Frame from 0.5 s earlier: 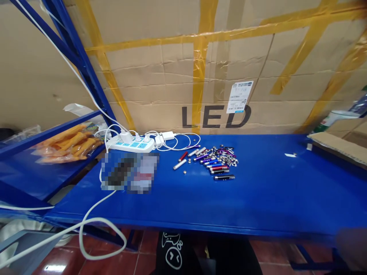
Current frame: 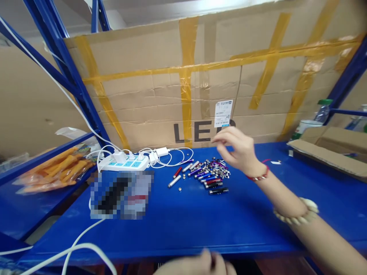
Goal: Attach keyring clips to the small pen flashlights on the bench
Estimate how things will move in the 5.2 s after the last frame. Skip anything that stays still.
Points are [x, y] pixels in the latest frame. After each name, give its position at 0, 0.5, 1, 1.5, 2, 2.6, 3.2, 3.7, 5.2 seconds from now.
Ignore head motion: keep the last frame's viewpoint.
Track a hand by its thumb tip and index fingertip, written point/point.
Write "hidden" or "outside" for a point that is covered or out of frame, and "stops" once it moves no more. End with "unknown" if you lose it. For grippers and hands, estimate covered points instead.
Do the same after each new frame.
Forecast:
silver pen flashlight: [175, 181] [176, 179] [178, 176] [184, 171] [205, 201] [190, 177] [193, 181] [191, 178] [204, 206]
silver button battery: [180, 189] [180, 189] [180, 189] hidden hidden hidden hidden [191, 173] hidden
left hand: [219, 265]/[217, 252] [185, 173]/[183, 171] [177, 174]/[175, 177] [187, 172]/[188, 169] [204, 200]/[202, 195] [189, 176]/[191, 177] [191, 178]/[192, 181] [189, 177]/[193, 179] [207, 202]/[201, 204]
right hand: [220, 140]/[213, 144] [217, 162]/[212, 163] [215, 163]/[212, 164] [199, 183]/[195, 183] [183, 193]/[176, 193] [189, 194]/[188, 196] [190, 195]/[189, 196] [195, 171]/[193, 170] [196, 174]/[191, 171]

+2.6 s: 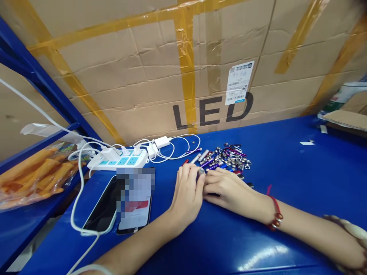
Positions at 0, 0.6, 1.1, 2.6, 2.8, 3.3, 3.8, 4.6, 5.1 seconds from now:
silver pen flashlight: [200, 173] [205, 177] [202, 174] [224, 210] [228, 218] [228, 211] [222, 200] [203, 179] [202, 180]
silver button battery: [193, 173] [193, 173] [193, 173] [193, 173] [193, 173] hidden hidden [205, 174] hidden
left hand: [201, 175]/[204, 176] [205, 178]/[206, 182] [202, 177]/[206, 178] [234, 214]/[223, 214] [240, 226]/[225, 220] [238, 219]/[225, 214] [232, 205]/[223, 202] [208, 183]/[207, 185] [207, 183]/[208, 181]
right hand: [203, 198]/[202, 200] [205, 200]/[203, 202] [211, 170]/[207, 169] [210, 171]/[202, 167] [205, 183]/[194, 174] [205, 186]/[195, 183] [206, 183]/[203, 185] [211, 176]/[209, 174] [209, 183]/[207, 181]

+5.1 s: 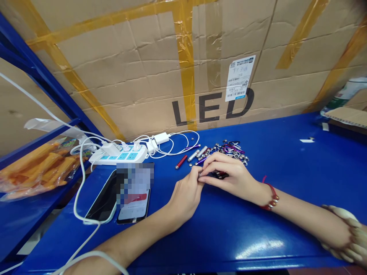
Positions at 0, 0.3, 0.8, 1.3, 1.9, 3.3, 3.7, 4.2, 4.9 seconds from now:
silver pen flashlight: [200, 175] [210, 187] [209, 197] [207, 194] [199, 186] [195, 179] [196, 177] [196, 179] [195, 174]
left hand: [203, 177]/[204, 176] [213, 187]/[209, 193] [211, 194]/[212, 198] [212, 190]/[208, 200] [208, 181]/[199, 191] [202, 173]/[199, 183] [203, 174]/[200, 183] [202, 175]/[201, 183] [201, 173]/[200, 173]
right hand: [204, 177]/[202, 175] [207, 163]/[198, 157] [200, 183]/[188, 174] [200, 181]/[194, 176] [201, 180]/[201, 178] [227, 139]/[221, 139] [238, 147]/[234, 148] [241, 155]/[235, 156] [225, 149]/[227, 148]

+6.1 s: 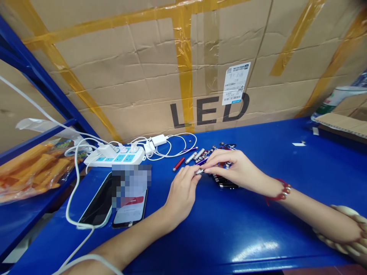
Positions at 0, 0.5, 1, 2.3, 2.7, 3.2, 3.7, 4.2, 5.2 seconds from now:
silver pen flashlight: [198, 173] [198, 172] [199, 175] [200, 174] [196, 172] [196, 173] [196, 174] [194, 173] [202, 181]
metal end cap with keyring clip: [202, 170] [202, 170] [204, 174] [203, 172] [201, 170] [202, 171] [203, 172] [199, 171] [207, 180]
left hand: [198, 175]/[204, 169] [197, 174]/[203, 166] [200, 177]/[206, 173] [200, 177]/[206, 167] [199, 173]/[204, 167] [200, 174]/[204, 172] [200, 175]/[204, 171] [198, 174]/[199, 168] [203, 184]/[208, 178]
right hand: [207, 171]/[202, 170] [204, 171]/[201, 167] [208, 175]/[207, 178] [202, 170]/[210, 175] [204, 171]/[202, 168] [202, 174]/[202, 169] [201, 174]/[204, 171] [203, 171]/[203, 170] [204, 151]/[203, 152]

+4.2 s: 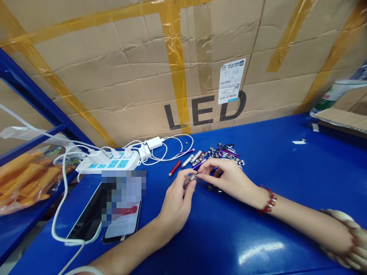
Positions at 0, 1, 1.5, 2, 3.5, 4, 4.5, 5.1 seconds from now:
silver pen flashlight: [189, 179] [197, 188] [197, 193] [204, 204] [197, 189] [191, 183] [191, 184] [193, 187]
metal end cap with keyring clip: [195, 176] [202, 187] [203, 192] [211, 201] [199, 188] [193, 181] [195, 180] [199, 181]
left hand: [193, 181]/[195, 174] [199, 192]/[204, 185] [199, 195]/[205, 186] [209, 207]/[213, 199] [200, 192]/[199, 185] [193, 182]/[195, 181] [196, 182]/[197, 180] [199, 186]/[201, 184]
right hand: [198, 177]/[199, 175] [200, 154]/[199, 155] [184, 143]/[181, 144] [211, 148]/[207, 145] unknown

